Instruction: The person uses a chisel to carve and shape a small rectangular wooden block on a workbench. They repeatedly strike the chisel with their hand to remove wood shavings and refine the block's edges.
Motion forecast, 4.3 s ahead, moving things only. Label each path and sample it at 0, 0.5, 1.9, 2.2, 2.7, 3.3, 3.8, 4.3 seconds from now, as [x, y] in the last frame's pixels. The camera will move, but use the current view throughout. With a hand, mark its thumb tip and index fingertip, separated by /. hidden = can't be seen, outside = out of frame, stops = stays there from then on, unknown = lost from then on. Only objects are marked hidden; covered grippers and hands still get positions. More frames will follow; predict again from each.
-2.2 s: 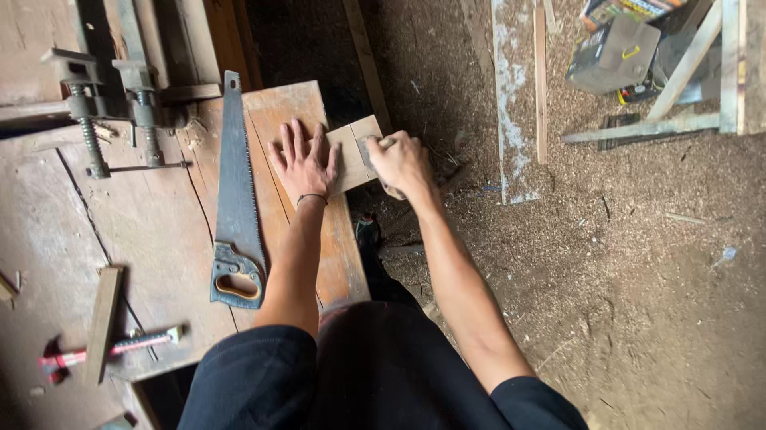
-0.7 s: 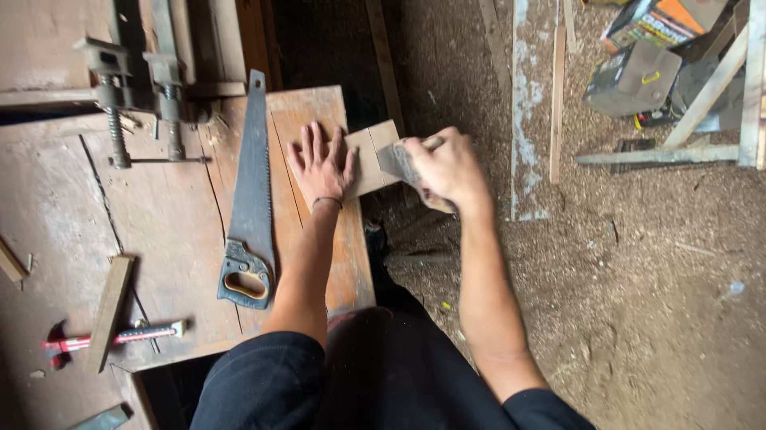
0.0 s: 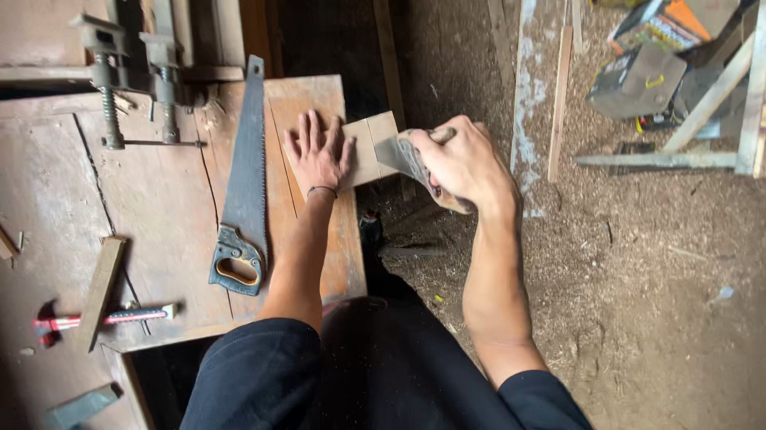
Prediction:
handsaw with worn wooden handle: [416, 162] [407, 159] [421, 175] [399, 163] [414, 176] [420, 188] [422, 167] [409, 171]
right hand: [417, 150]/[429, 182] [410, 141]/[415, 165] [419, 147]/[420, 172] [402, 153]/[407, 178] [417, 161]/[420, 182] [433, 180]/[438, 203] [433, 157]/[442, 184] [420, 156]/[426, 186]

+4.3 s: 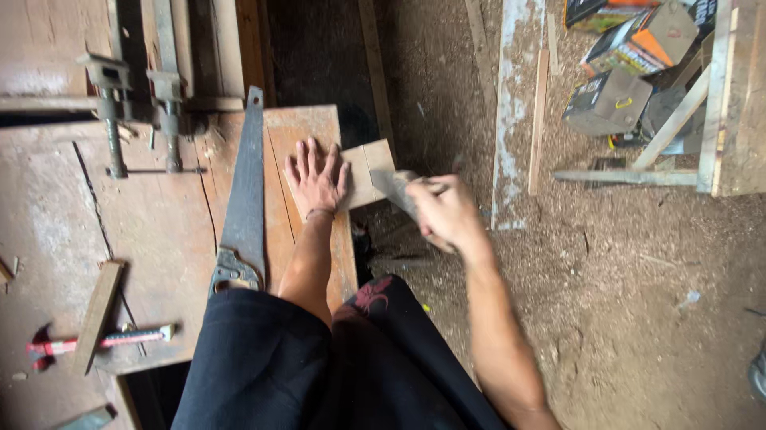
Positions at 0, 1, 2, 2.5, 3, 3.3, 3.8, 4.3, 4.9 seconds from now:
handsaw with worn wooden handle: [405, 196] [407, 188] [391, 181] [398, 190] [400, 178] [387, 184] [410, 199] [397, 191] [399, 189]
right hand: [415, 182]/[420, 211] [414, 164]/[422, 201] [392, 161]/[402, 197] [402, 152]/[412, 187] [409, 162]/[411, 190] [382, 164]/[389, 189] [417, 177]/[424, 212] [408, 171]/[414, 201] [412, 170]/[412, 196]

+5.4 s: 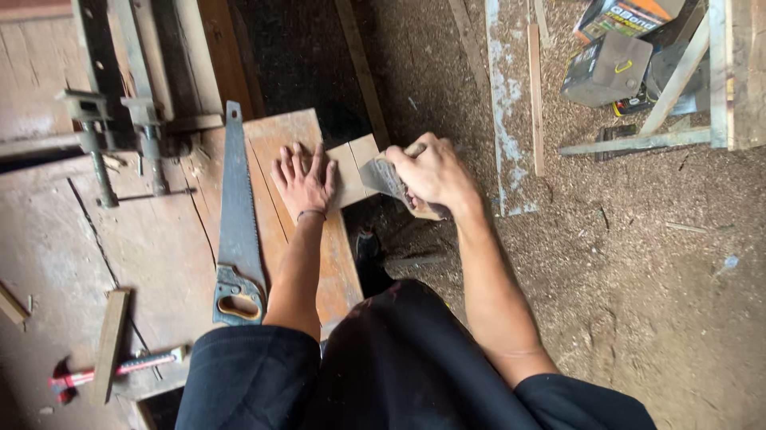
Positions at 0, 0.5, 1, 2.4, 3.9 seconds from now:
handsaw with worn wooden handle: [391, 180] [379, 184] [387, 179] [400, 209] [426, 139]
small rectangular wooden block: [346, 172] [345, 172] [345, 171] [342, 167] [352, 209]
left hand: [334, 163]/[318, 142] [333, 163]/[318, 142] [333, 162]/[317, 142] [331, 156]/[313, 138] [363, 245]/[333, 201]
right hand: [399, 152]/[407, 185] [381, 157]/[395, 191] [392, 149]/[402, 181] [404, 203]/[408, 220] [394, 170]/[418, 147]

